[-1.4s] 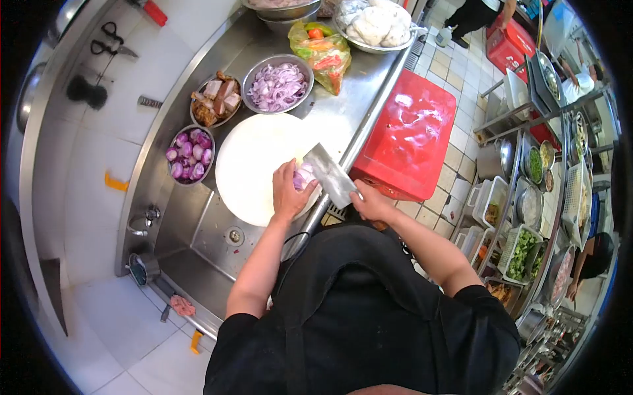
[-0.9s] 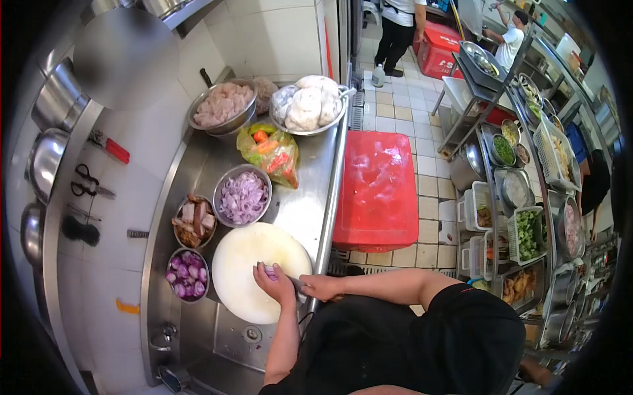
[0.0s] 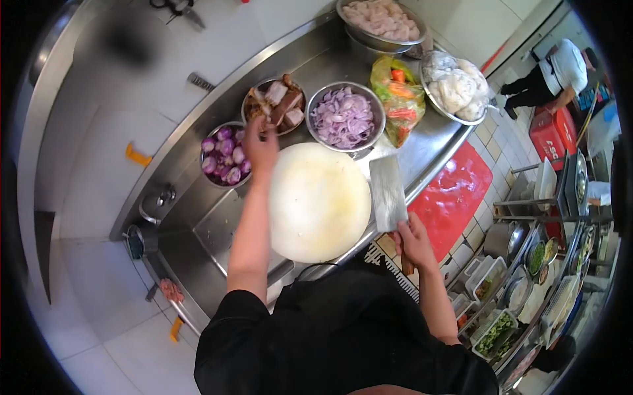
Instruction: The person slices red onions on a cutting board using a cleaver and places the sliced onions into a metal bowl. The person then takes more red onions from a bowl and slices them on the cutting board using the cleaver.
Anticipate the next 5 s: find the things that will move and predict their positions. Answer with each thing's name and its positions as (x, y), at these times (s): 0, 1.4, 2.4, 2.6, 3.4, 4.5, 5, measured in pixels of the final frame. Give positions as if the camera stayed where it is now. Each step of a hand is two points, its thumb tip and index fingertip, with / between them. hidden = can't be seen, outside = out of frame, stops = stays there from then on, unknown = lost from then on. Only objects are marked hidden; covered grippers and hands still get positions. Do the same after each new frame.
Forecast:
steel cleaver: (389, 196) (339, 243) (340, 239) (336, 241) (329, 240) (327, 241) (332, 236)
left hand: (270, 124)/(264, 115) (321, 232)/(318, 222) (325, 237)/(319, 221) (325, 240)/(319, 226) (317, 239)/(316, 228) stops
right hand: (399, 219)/(395, 218) (364, 269)/(366, 260) (362, 263)/(365, 255) (360, 268)/(362, 259) (354, 270)/(357, 259) (352, 269)/(355, 258) (353, 260)/(357, 253)

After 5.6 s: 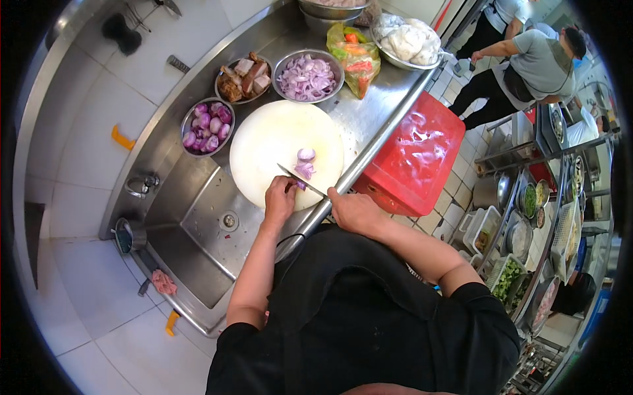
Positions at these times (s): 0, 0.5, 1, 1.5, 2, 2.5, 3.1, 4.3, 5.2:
steel cleaver: (303, 181) (305, 182) (305, 183) (308, 182) (308, 179) (350, 166) (302, 201) (309, 183) (309, 184)
red onion half: (307, 154) (307, 154) (307, 154) (307, 154) (307, 154) (305, 150) (231, 164) (300, 192) (302, 192)
left hand: (294, 184)/(293, 180) (296, 184)/(295, 180) (295, 184)/(294, 180) (295, 183)/(295, 178) (295, 181)/(294, 176) (313, 153)/(305, 144) (234, 150)/(229, 151) (304, 194)/(299, 183) (301, 194)/(298, 182)
right hand: (337, 205)/(337, 195) (337, 203)/(336, 195) (335, 207)/(334, 195) (335, 209)/(335, 196) (334, 208)/(333, 194) (367, 198)/(368, 191) (328, 208)/(327, 202) (338, 210)/(335, 197) (336, 216)/(335, 206)

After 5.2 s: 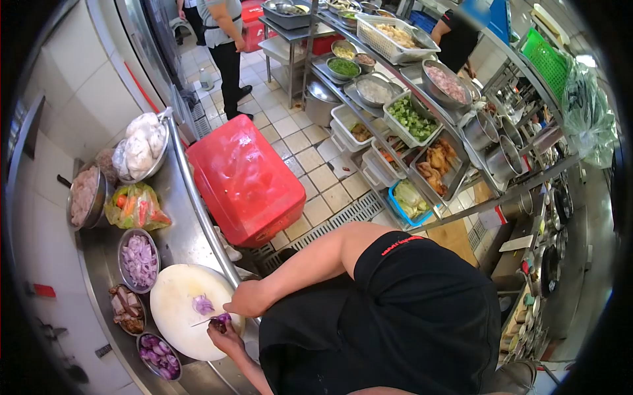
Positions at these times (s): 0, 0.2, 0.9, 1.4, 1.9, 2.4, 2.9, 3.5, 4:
steel cleaver: (211, 319) (214, 317) (213, 320) (220, 321) (221, 320) (217, 322) (219, 322) (220, 325) (188, 305)
pile of red onion slices: (203, 304) (203, 304) (203, 304) (203, 304) (203, 304) (203, 304) (203, 304) (203, 304) (180, 294)
left hand: (227, 319)/(216, 317) (227, 318)/(216, 316) (224, 322)/(214, 319) (224, 324)/(215, 321) (221, 325)/(215, 322) (222, 326)/(220, 324) (224, 327)/(221, 324) (174, 361)/(171, 362) (170, 355)/(165, 359)
right hand: (246, 307)/(239, 303) (250, 307)/(242, 303) (245, 307)/(236, 303) (243, 309)/(239, 303) (241, 308)/(236, 302) (240, 310)/(236, 304) (239, 311)/(235, 305) (234, 307)/(230, 301) (201, 291)/(200, 285)

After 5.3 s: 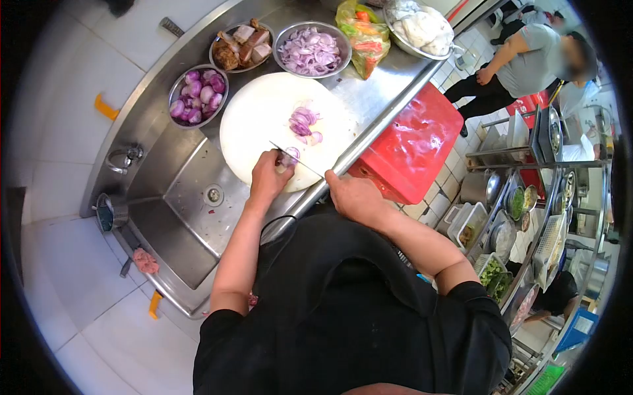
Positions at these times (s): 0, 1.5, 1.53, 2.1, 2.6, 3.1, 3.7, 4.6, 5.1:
peeled red onion: (288, 158) (291, 165) (291, 165) (289, 165) (290, 166) (290, 166) (286, 168) stops

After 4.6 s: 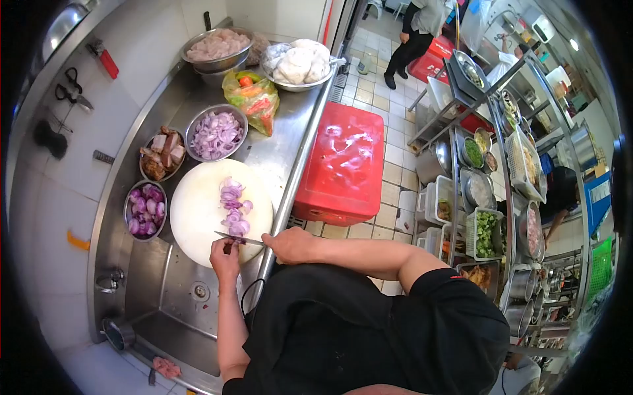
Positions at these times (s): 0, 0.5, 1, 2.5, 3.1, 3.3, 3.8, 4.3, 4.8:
right hand: (280, 249)/(274, 241) (274, 247)/(272, 238) (273, 241)/(275, 233) (271, 235)/(270, 230) (275, 242)/(270, 232) (275, 243)/(269, 232) (271, 238)/(269, 232) stops

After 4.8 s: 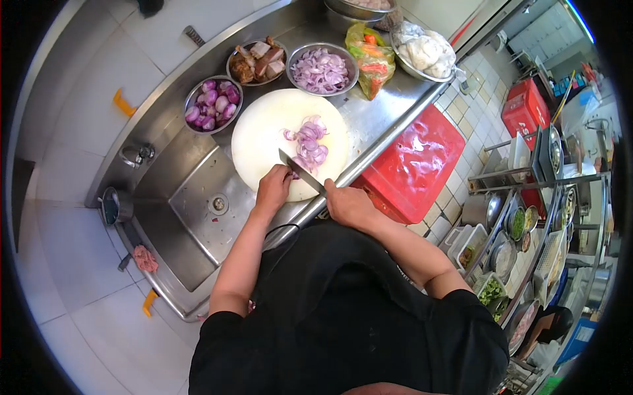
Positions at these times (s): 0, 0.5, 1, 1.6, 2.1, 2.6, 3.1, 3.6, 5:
steel cleaver: (303, 174) (304, 175) (304, 175) (331, 154) (359, 145) (336, 142) (324, 165) (305, 146) (327, 113)
pile of red onion slices: (310, 143) (310, 143) (310, 143) (314, 133) (314, 143) (313, 155) (314, 158) (295, 133) (326, 64)
left hand: (291, 174)/(291, 169) (290, 175)/(291, 171) (291, 176)/(291, 171) (318, 135)/(302, 115) (311, 131)/(299, 111) (314, 138)/(309, 120) (327, 168)/(312, 139) (306, 135)/(292, 121) (274, 128)/(276, 114)
right hand: (331, 196)/(333, 190) (331, 195)/(334, 190) (331, 194)/(335, 189) (351, 174)/(351, 160) (376, 168)/(375, 157) (359, 167)/(359, 160) (337, 187)/(338, 185) (319, 167)/(323, 168) (348, 135)/(351, 131)

